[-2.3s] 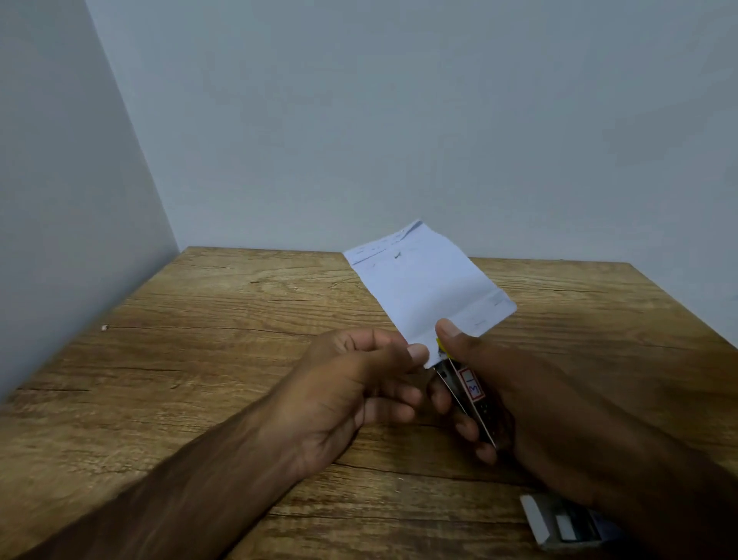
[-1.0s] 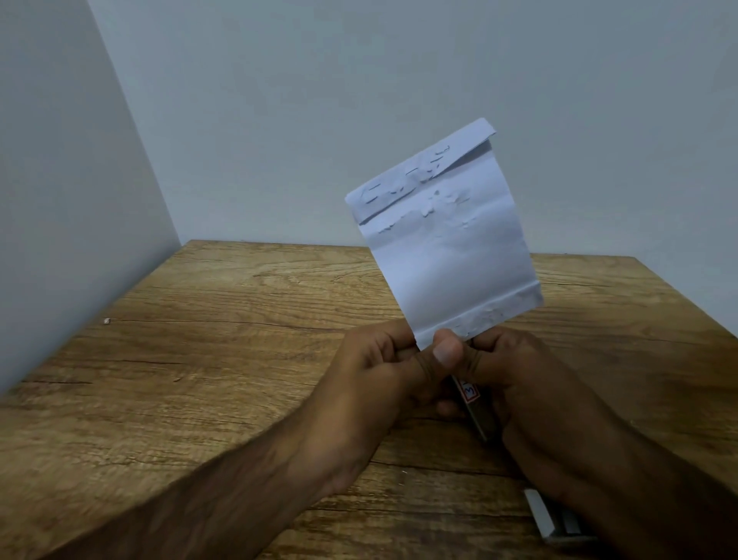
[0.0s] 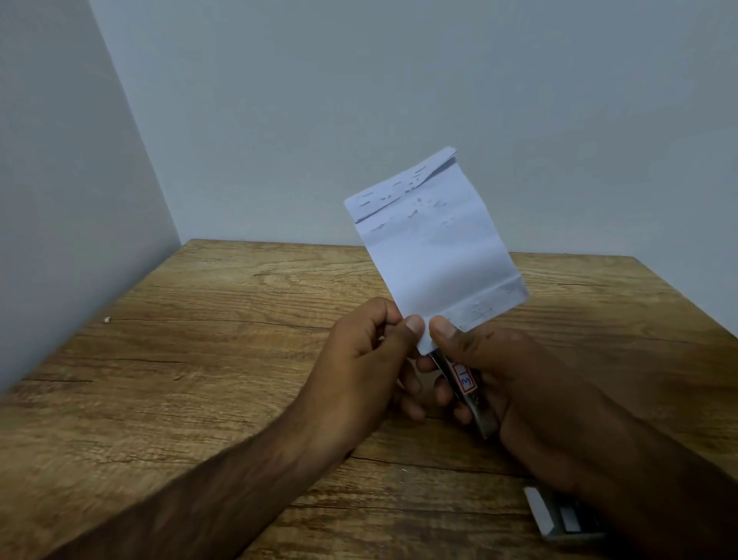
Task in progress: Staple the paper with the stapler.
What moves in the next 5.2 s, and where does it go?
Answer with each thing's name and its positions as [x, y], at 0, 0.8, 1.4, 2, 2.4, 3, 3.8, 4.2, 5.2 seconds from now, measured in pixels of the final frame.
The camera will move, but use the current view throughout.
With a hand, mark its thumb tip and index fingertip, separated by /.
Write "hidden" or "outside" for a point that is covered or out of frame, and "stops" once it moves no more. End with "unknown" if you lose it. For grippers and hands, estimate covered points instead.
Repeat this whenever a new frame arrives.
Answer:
white folded paper: [437, 247] [435, 256] [434, 262] [432, 254] [429, 255] [431, 247] [379, 247] [401, 274] [454, 296]
metal stapler with yellow tips: [464, 381] [470, 377] [474, 372] [472, 381] [472, 387] [464, 371] [458, 378] [437, 433] [426, 440]
left hand: [412, 321]/[412, 341] [433, 340]/[436, 337] [427, 343]/[437, 344] [457, 333]/[467, 332] [451, 338]/[462, 333] [420, 329]/[431, 309] [396, 304]/[405, 297] [403, 319]/[406, 309] [454, 317]/[451, 311]
right hand: [436, 322]/[418, 349] [442, 321]/[420, 336] [450, 311]/[423, 316] [448, 329]/[427, 313] [441, 344]/[425, 318] [441, 318]/[419, 308] [435, 336]/[411, 360] [405, 506]/[395, 408] [502, 351]/[470, 315]

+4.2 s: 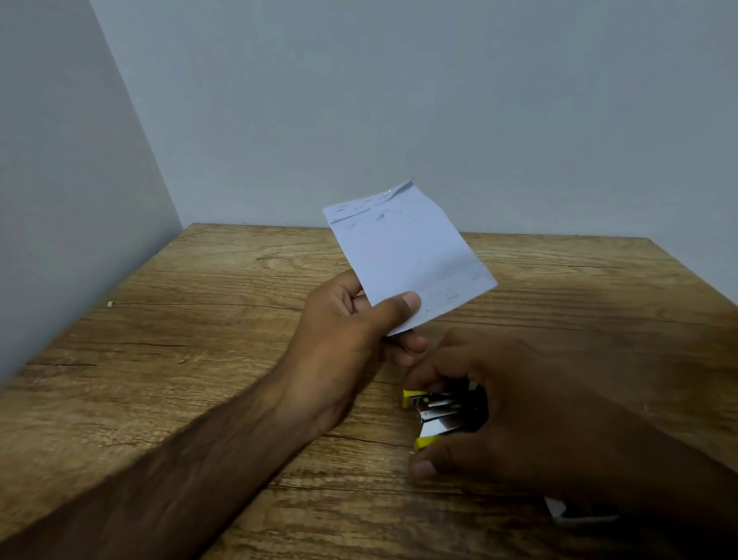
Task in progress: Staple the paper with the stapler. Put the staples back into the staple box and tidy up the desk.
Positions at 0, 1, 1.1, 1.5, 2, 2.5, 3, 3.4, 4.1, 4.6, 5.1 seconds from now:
white folded paper: [408, 254] [462, 277] [479, 277] [596, 272] [631, 264] [638, 259] [641, 272] stops
metal stapler with yellow tips: [444, 416] [472, 426] stops
blue staple box with sliding tray: [585, 510] [585, 510] [585, 510] [585, 510] [585, 510] [585, 510] [585, 510] [585, 510] [607, 486] [603, 488] hidden
left hand: [410, 301]/[413, 290] [463, 298]/[459, 292] [484, 285]/[484, 297] [578, 284]/[568, 273] [629, 301]/[603, 294] [628, 294]/[606, 284] [649, 347]/[637, 335] [616, 557]/[611, 444] [618, 549]/[589, 482] [582, 544]/[584, 474] unknown
right hand: [414, 487]/[403, 390] [512, 332]/[479, 296] [539, 312]/[503, 288] [645, 301]/[612, 283] [673, 309]/[656, 294] [671, 308]/[656, 293] [634, 308]/[617, 285] [604, 342]/[582, 320] outside/[721, 480] outside unknown

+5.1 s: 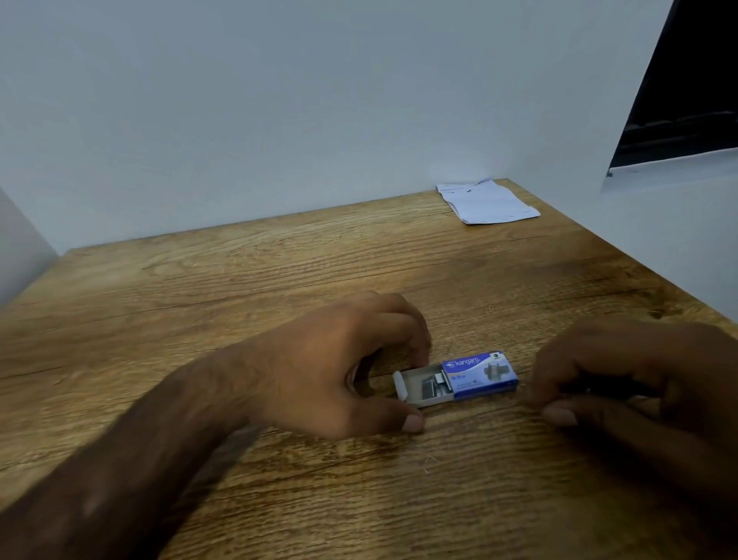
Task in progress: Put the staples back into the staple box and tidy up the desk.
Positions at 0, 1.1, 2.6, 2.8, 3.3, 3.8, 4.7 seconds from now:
metal stapler with yellow tips: [347, 360] [347, 360] [347, 360] [347, 360] hidden hidden [317, 380]
blue staple box with sliding tray: hidden [437, 391] [460, 386] [470, 383] [466, 384] [454, 383] [331, 357]

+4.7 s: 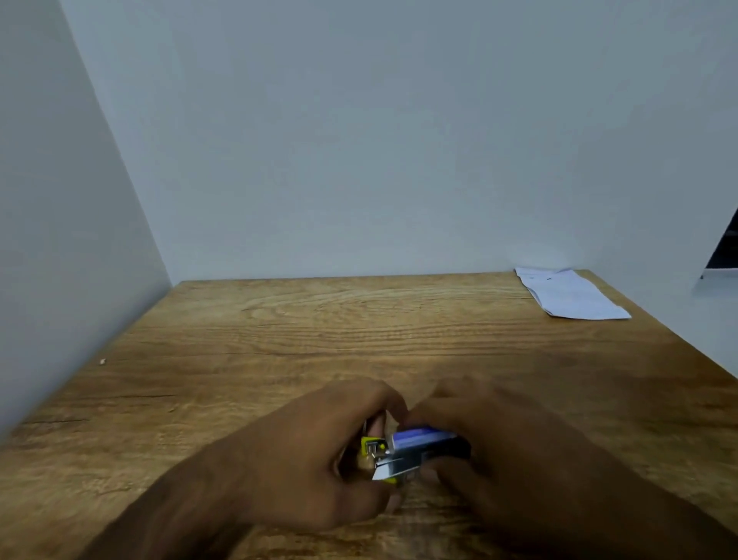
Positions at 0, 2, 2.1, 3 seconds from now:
metal stapler with yellow tips: [406, 460] [393, 447] [392, 446] [366, 307]
blue staple box with sliding tray: [424, 440] [420, 439] [420, 439] [367, 295]
left hand: [396, 503]/[406, 427] [406, 459]/[405, 405] [404, 458]/[401, 414] [355, 301]/[354, 286]

